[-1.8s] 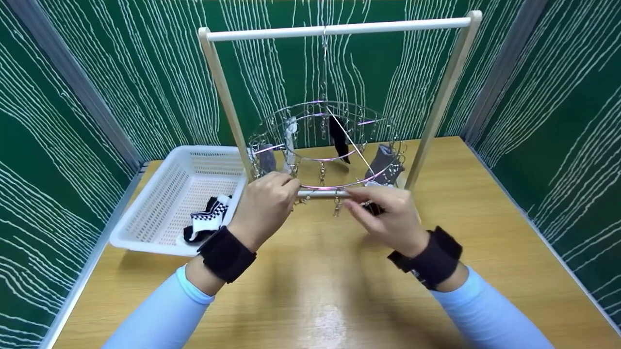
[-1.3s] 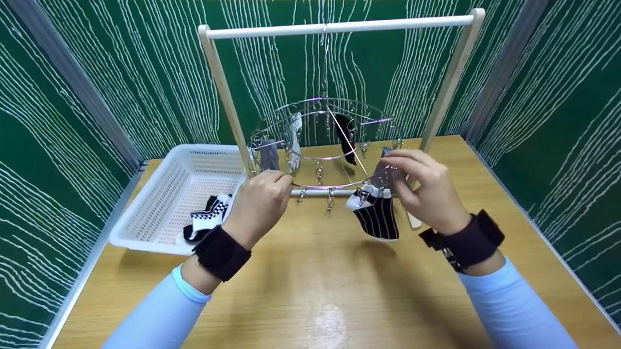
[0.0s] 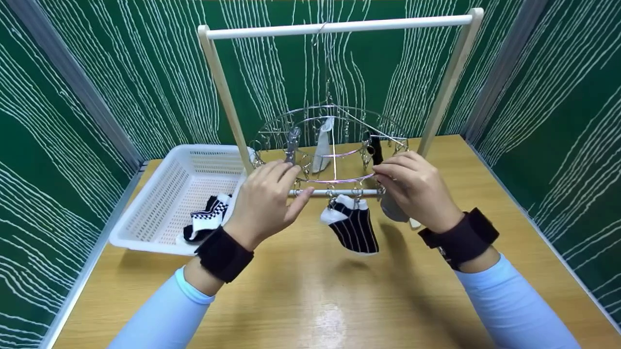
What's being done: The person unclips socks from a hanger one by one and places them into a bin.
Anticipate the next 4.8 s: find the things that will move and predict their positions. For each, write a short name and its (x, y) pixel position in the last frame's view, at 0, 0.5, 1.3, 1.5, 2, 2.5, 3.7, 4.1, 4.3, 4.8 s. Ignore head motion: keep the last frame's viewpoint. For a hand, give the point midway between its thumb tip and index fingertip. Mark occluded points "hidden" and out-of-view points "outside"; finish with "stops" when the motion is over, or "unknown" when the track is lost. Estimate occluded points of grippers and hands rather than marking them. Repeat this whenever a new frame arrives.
black sock with white stripes: (352, 225) (352, 225) (352, 225) (352, 225) (352, 225) (327, 228) (324, 229) (323, 229) (322, 229) (306, 236)
left hand: (317, 178) (311, 179) (304, 175) (303, 174) (299, 172) (297, 172) (322, 220) (328, 222) (328, 223) (314, 229)
right hand: (387, 171) (379, 177) (362, 202) (355, 200) (342, 199) stops

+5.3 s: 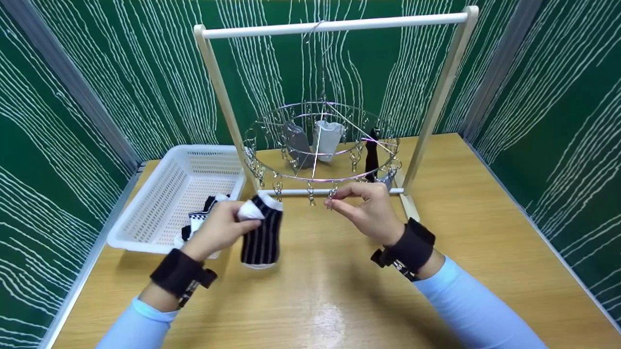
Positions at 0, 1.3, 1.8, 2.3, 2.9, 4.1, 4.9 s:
black sock with white stripes: (261, 230) (200, 201) (201, 211) (202, 217) stops
left hand: (271, 219) (205, 182) (210, 187) (207, 189) (225, 143) (316, 182) (301, 181)
right hand: (342, 201) (344, 199) (343, 201) (343, 201) (344, 200) (341, 196) (357, 190)

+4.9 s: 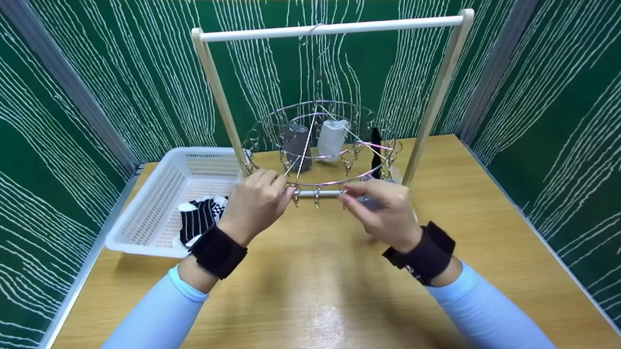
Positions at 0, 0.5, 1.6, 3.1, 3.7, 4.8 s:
light gray sock: (375, 194) (375, 194) (375, 194) (375, 194) (375, 194) (330, 230)
left hand: (299, 183) (291, 180) (293, 167) (305, 173) (303, 173) (304, 189)
right hand: (355, 191) (399, 161) (392, 163) (368, 188) (348, 194) (342, 201)

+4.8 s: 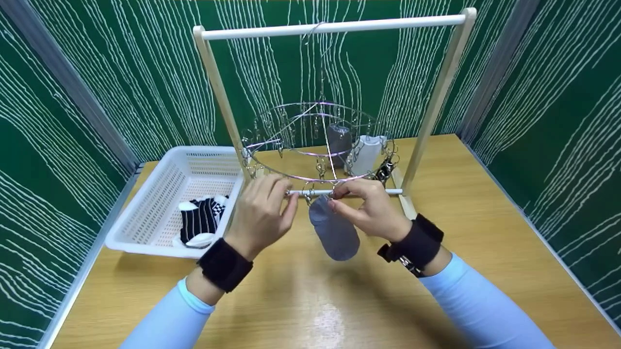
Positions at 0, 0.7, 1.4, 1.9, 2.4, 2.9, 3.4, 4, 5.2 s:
light gray sock: (334, 229) (333, 227) (327, 225) (303, 233) (265, 227) (218, 207) (186, 194) (184, 195) (207, 228)
left hand: (306, 188) (338, 225) (333, 227) (313, 227) (274, 221) (228, 195) (197, 183) (193, 184) (227, 221)

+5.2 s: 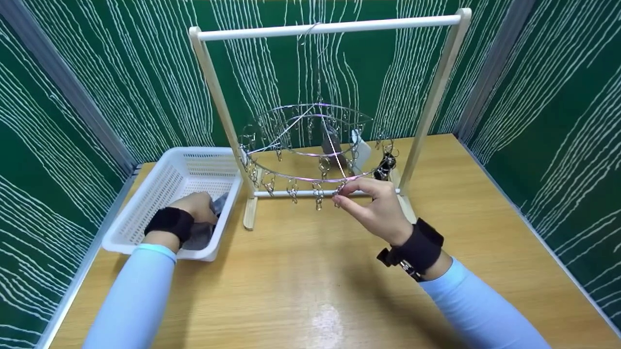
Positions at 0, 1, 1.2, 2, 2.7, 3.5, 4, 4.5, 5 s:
left hand: (224, 222) (231, 159) (246, 152) (318, 179) (302, 177) (288, 173) (281, 169) (308, 172) (328, 177)
right hand: (349, 197) (349, 196) (349, 196) (345, 196) (363, 183) (395, 159) (394, 159) (381, 167) (362, 174)

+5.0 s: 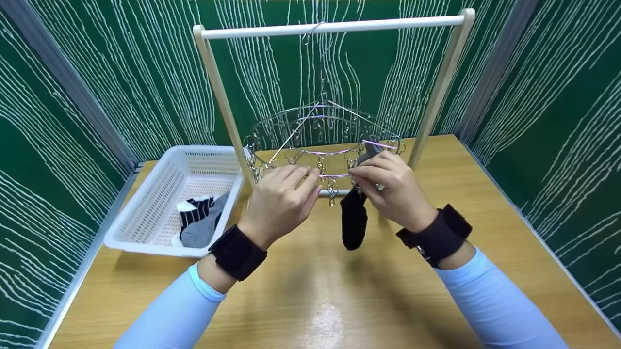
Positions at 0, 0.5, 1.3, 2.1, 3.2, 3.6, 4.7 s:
plain black sock: (354, 219) (354, 219) (354, 219) (326, 225) (332, 226) (332, 226) (302, 223)
left hand: (330, 176) (320, 175) (303, 172) (304, 174) (328, 222) (345, 218) (314, 222)
right hand: (364, 174) (351, 180) (351, 196) (336, 199) (337, 201) (337, 201) (343, 195)

